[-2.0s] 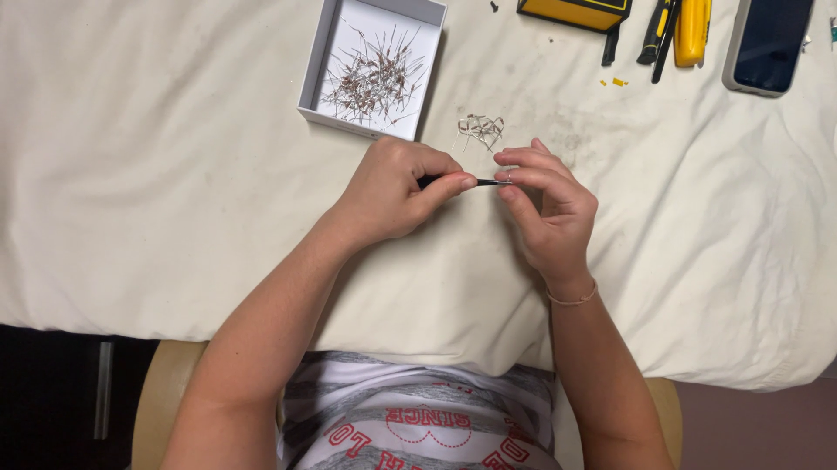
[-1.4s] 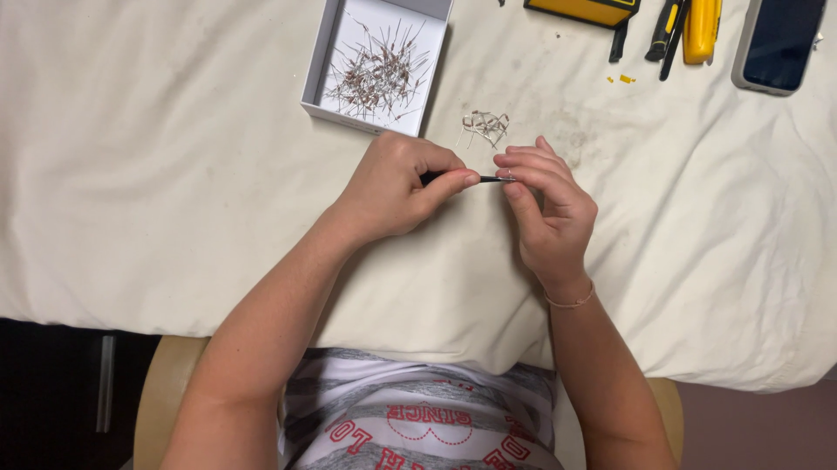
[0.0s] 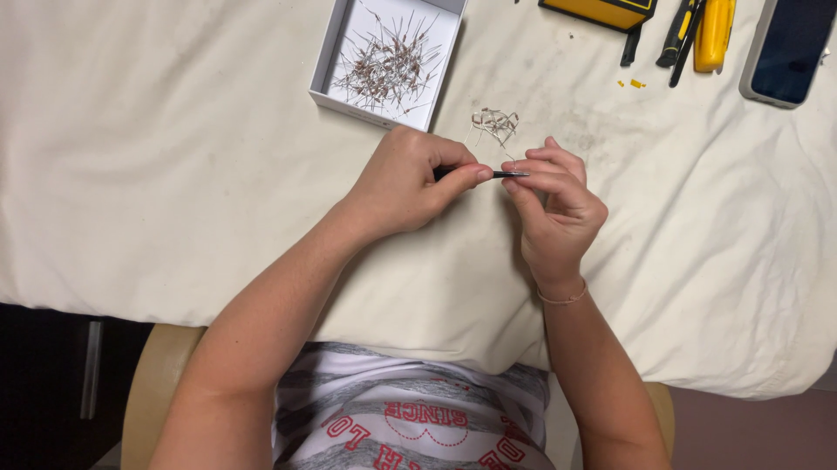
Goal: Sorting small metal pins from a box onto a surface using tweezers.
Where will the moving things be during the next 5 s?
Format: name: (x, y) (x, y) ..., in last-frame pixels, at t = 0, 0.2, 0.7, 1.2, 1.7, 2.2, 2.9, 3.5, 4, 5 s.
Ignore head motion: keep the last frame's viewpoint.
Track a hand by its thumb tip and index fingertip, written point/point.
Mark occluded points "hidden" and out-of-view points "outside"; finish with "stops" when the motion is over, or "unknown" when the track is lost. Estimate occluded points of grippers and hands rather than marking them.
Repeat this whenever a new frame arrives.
black tweezers: (480, 174) (479, 172) (479, 183) (479, 180) (470, 164) (484, 206) (484, 204) (485, 181) (494, 186) (488, 169)
thin metal pin: (515, 170) (514, 171) (510, 180) (507, 177) (504, 165) (513, 207) (517, 210) (514, 172) (525, 175) (517, 158)
left hand: (483, 171)/(478, 184) (482, 167)/(477, 182) (484, 176)/(474, 188) (483, 173)/(476, 183) (474, 156)/(466, 169) (492, 203)/(474, 205) (492, 200)/(473, 203) (484, 176)/(477, 181) (492, 181)/(482, 184) (490, 162)/(482, 175)
right hand: (502, 177)/(512, 179) (500, 181)/(508, 178) (507, 194)/(510, 196) (502, 191)/(504, 195) (498, 198)/(500, 204) (517, 203)/(504, 204) (520, 211)/(519, 203) (519, 163)/(525, 169) (531, 161)/(529, 173) (519, 169)/(517, 168)

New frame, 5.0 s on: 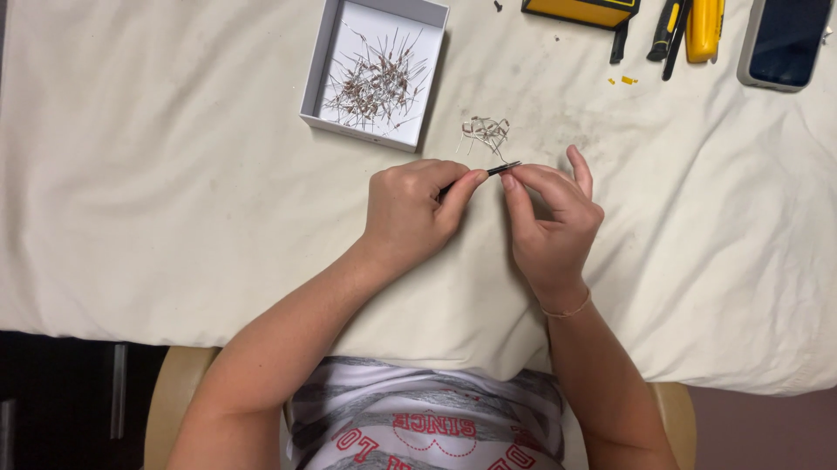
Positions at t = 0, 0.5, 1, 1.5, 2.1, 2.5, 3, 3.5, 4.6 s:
black tweezers: (477, 178) (457, 154) (483, 188) (486, 188) (480, 187) (406, 73) (365, 78) (404, 109) (485, 175)
thin metal pin: (505, 164) (486, 136) (513, 175) (518, 178) (512, 180) (528, 140) (477, 168) (477, 168) hidden
thin metal pin: hidden hidden hidden hidden hidden hidden hidden (447, 88) (531, 164)
left hand: (478, 170)/(472, 184) (457, 148)/(453, 160) (488, 180)/(473, 189) (493, 181)/(475, 191) (486, 182)/(475, 191) (407, 72)/(401, 88) (370, 79)/(354, 88) (424, 105)/(409, 98) (489, 168)/(487, 183)
right hand: (510, 174)/(507, 174) (499, 189)/(495, 189) (519, 172)/(514, 166) (527, 174)/(515, 169) (586, 147)/(577, 147) (527, 153)/(537, 128) (526, 143)/(524, 132) (543, 149)/(545, 139) (548, 167)/(535, 158)

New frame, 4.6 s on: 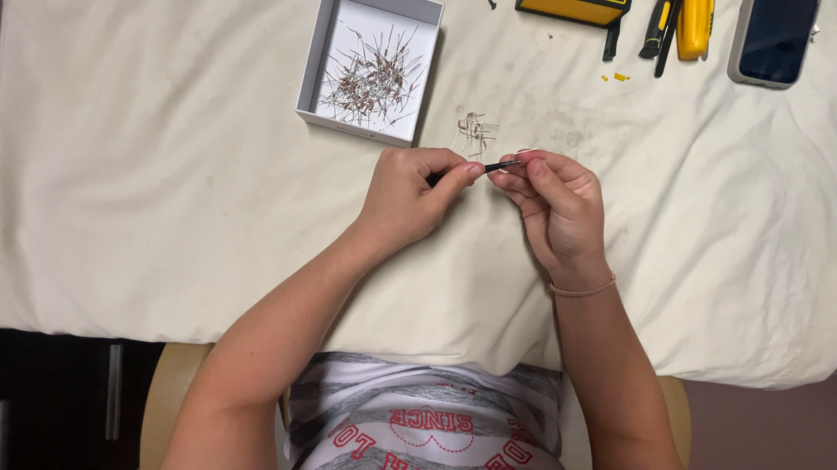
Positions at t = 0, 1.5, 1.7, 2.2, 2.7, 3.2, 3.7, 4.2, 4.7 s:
black tweezers: (473, 171) (468, 177) (470, 177) (474, 179) (467, 172) (472, 193) (469, 190) stops
thin metal pin: (519, 161) (506, 171) (509, 170) (508, 169) (505, 165) (507, 190) (500, 186) (504, 173) (501, 187)
left hand: (477, 164)/(475, 179) (474, 168)/(466, 181) (473, 168)/(465, 182) (475, 172)/(467, 183) (468, 163)/(461, 175) (479, 185)/(464, 195) (477, 182)/(456, 192) stops
right hand: (536, 164)/(523, 155) (507, 174)/(507, 167) (505, 176)/(503, 173) (504, 181)/(504, 183) (499, 193)/(501, 200) (514, 190)/(500, 192) (501, 194)/(499, 192) (506, 177)/(514, 167) (510, 178)/(517, 179)

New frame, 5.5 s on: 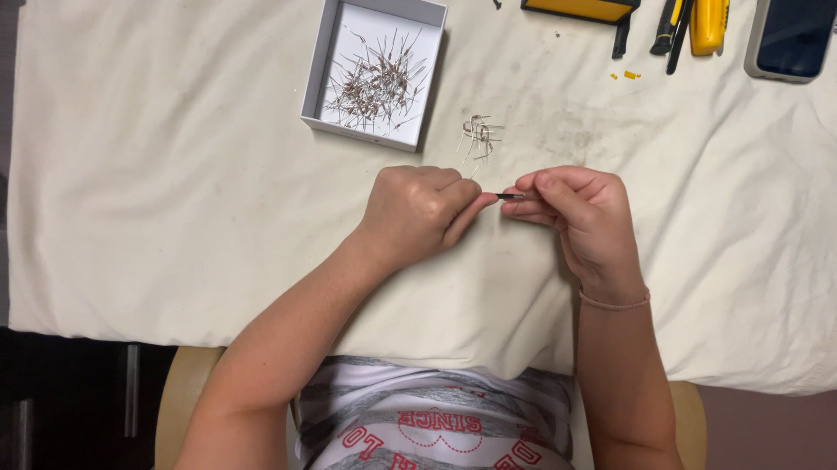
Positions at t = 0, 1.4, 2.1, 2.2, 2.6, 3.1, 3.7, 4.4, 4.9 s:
black tweezers: (483, 197) (476, 178) (350, 81) (352, 72) (417, 122) (440, 139) (464, 164) (470, 180) (476, 175)
thin metal pin: (519, 196) (517, 162) (472, 169) (474, 166) (483, 153) (483, 153) hidden hidden hidden
thin metal pin: hidden hidden hidden hidden (501, 165) (521, 165) (537, 163) (537, 173) (520, 175)
left hand: (490, 190)/(470, 198) (478, 171)/(469, 185) (358, 82)/(339, 91) (362, 76)/(343, 83) (425, 122)/(421, 127) (448, 144)/(444, 143) (468, 168)/(471, 165) (462, 183)/(471, 182) (467, 178)/(476, 176)
right hand: (538, 179)/(523, 187) (509, 188)/(507, 180) (472, 184)/(472, 182) (475, 180)/(475, 181) (515, 172)/(504, 157) (533, 163)/(526, 156) (550, 157)/(552, 153) (557, 155)/(548, 157) (537, 165)/(527, 164)

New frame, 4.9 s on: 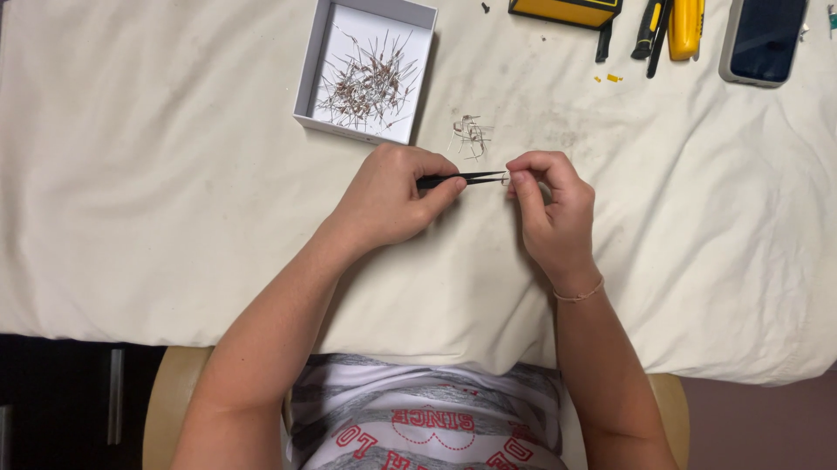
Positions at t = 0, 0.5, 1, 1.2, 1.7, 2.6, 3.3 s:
right hand: (521, 169)/(511, 168) (520, 171)/(513, 171) (522, 169)/(513, 172) (511, 175)/(508, 173) (502, 185)/(495, 181) (489, 196)/(488, 200) (503, 190)/(495, 204)

